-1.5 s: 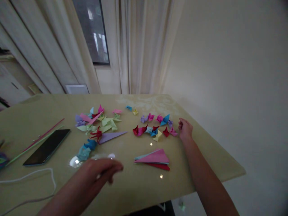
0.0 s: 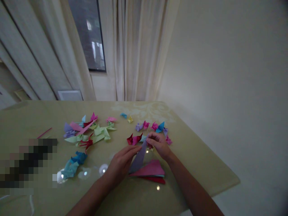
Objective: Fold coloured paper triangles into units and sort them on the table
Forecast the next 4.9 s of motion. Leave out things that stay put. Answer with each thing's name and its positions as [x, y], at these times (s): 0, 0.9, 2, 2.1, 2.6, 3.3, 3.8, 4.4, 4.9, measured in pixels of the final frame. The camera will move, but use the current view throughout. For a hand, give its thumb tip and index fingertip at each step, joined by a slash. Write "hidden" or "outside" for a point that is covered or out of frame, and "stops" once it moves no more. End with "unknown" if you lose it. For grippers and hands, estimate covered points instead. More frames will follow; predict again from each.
purple folded paper triangle: [139, 158] [144, 150] [153, 166] [152, 166] [149, 171] stops
large light green paper crane: [102, 132] [102, 132] [102, 132] [102, 132] [102, 132] [120, 128] [153, 114] [145, 118] [145, 118]
small yellow origami piece: [130, 119] [130, 119] [130, 119] [130, 119] [130, 119] [130, 119] [130, 119] [127, 122] [125, 124]
left hand: [133, 154]/[142, 149] [137, 157]/[139, 149] [147, 175]/[145, 165] [147, 178]/[146, 165] [133, 157]/[131, 149] [116, 141]/[116, 141] [119, 139]/[118, 130] [116, 138]/[116, 132] [115, 137]/[115, 131]
right hand: [146, 140]/[147, 143] [146, 149]/[144, 143] [150, 144]/[150, 150] [148, 146]/[149, 152] [144, 149]/[146, 154] [141, 145]/[144, 130] [154, 117]/[152, 114] [127, 121]/[128, 113] [125, 121]/[121, 118]

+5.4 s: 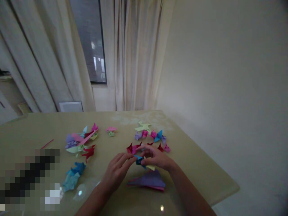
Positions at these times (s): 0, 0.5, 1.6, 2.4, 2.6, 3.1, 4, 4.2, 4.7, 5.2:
small blue origami piece: [139, 160] [115, 146] hidden [127, 153] stops
small yellow origami piece: [150, 167] [174, 139] hidden hidden hidden hidden hidden hidden hidden hidden
small light green origami piece: [111, 134] [111, 134] [111, 134] [112, 134] [113, 138] [125, 141] [136, 146] stops
small pink origami piece: [111, 129] [111, 129] [111, 129] [111, 129] [111, 129] [111, 129] [117, 132] [118, 133] [120, 135] [131, 137]
bunch of mixed-colour origami pieces: [146, 147] [146, 147] [148, 152] [144, 153] stops
left hand: [130, 163]/[137, 158] [113, 149]/[115, 145] [143, 158]/[142, 146] [115, 137]/[115, 133] [115, 139]/[116, 137] [121, 139]/[125, 137] [117, 134]/[115, 131] [119, 135]/[116, 133] [122, 137]/[121, 137] [127, 141]/[132, 138]
right hand: [141, 164]/[136, 151] [171, 132]/[169, 133] [152, 142]/[153, 144] [150, 143]/[148, 142] [150, 142]/[148, 142] [150, 143]/[149, 143] [148, 145]/[145, 143] stops

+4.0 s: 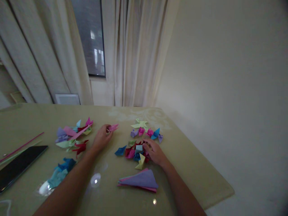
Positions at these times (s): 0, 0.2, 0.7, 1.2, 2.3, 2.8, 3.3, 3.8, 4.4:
small pink origami piece: [112, 128] [113, 129] [115, 131] [126, 134] stops
red origami flower: [81, 148] [81, 148] [81, 148] [81, 148] hidden [130, 151] [136, 149] [167, 137] [166, 139]
pale green origami flower: [67, 144] [67, 144] [67, 144] [67, 144] [67, 144] [67, 144] [67, 144] [86, 137] [128, 147]
left hand: [113, 130]/[111, 127] [114, 131]/[112, 129] [118, 133]/[116, 133] [122, 138]/[128, 135] [85, 146]/[92, 142] [128, 168]/[137, 161] [120, 158]/[129, 154] [88, 141]/[87, 135] [125, 158]/[130, 155]
right hand: [143, 144]/[141, 140] [143, 144]/[141, 141] [143, 144]/[141, 142] [143, 145]/[141, 141] [146, 142]/[144, 138] [133, 160]/[131, 150] [143, 145]/[142, 145] [171, 132]/[170, 133] [134, 155]/[131, 149]

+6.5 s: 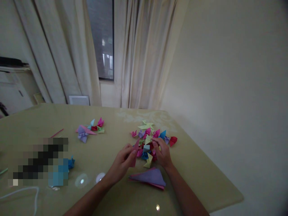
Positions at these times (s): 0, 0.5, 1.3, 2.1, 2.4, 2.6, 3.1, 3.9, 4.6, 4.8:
pink folded paper triangle: [135, 154] [145, 156] [150, 169] [152, 174] [152, 175] stops
bright blue origami flower: [69, 164] [69, 164] [69, 164] [69, 164] [69, 164] [69, 164] [101, 151] [114, 137] [122, 140] [124, 140]
left hand: [136, 151]/[137, 157] [134, 152]/[135, 154] [138, 155]/[142, 150] [144, 181]/[146, 171] [145, 182]/[147, 168] [122, 166]/[123, 156] [100, 152]/[103, 148] [112, 138]/[115, 137] [121, 145]/[124, 144] [121, 146]/[124, 144]

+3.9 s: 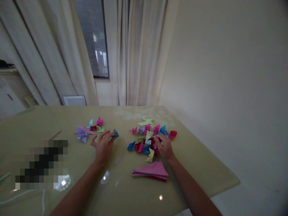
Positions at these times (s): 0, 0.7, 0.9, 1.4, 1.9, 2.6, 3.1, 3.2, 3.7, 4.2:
bright blue origami flower: [114, 135] [123, 138] [125, 138] [128, 135] stops
light teal origami flower: [64, 177] [64, 177] [64, 177] [64, 177] [113, 140] [115, 137] [115, 138] [115, 139] [117, 140] [118, 140]
left hand: [112, 136]/[116, 135] [122, 143]/[125, 142] [122, 144]/[126, 142] [118, 141]/[121, 133] [113, 140]/[114, 134] [115, 139]/[116, 133] [116, 141]/[117, 137] [116, 141]/[117, 139] [120, 142]/[120, 137] [121, 144]/[121, 137]

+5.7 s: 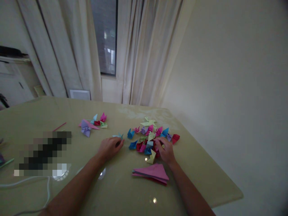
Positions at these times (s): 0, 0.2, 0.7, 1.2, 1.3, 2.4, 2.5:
light teal origami flower: [118, 137] [118, 137] [119, 136] [119, 136] [118, 136] [123, 131] [123, 131]
left hand: [123, 141]/[118, 147] [123, 141]/[118, 147] [123, 140]/[118, 147] [123, 140]/[118, 147] [123, 140]/[118, 147] [121, 141]/[121, 142] [122, 143]/[123, 140]

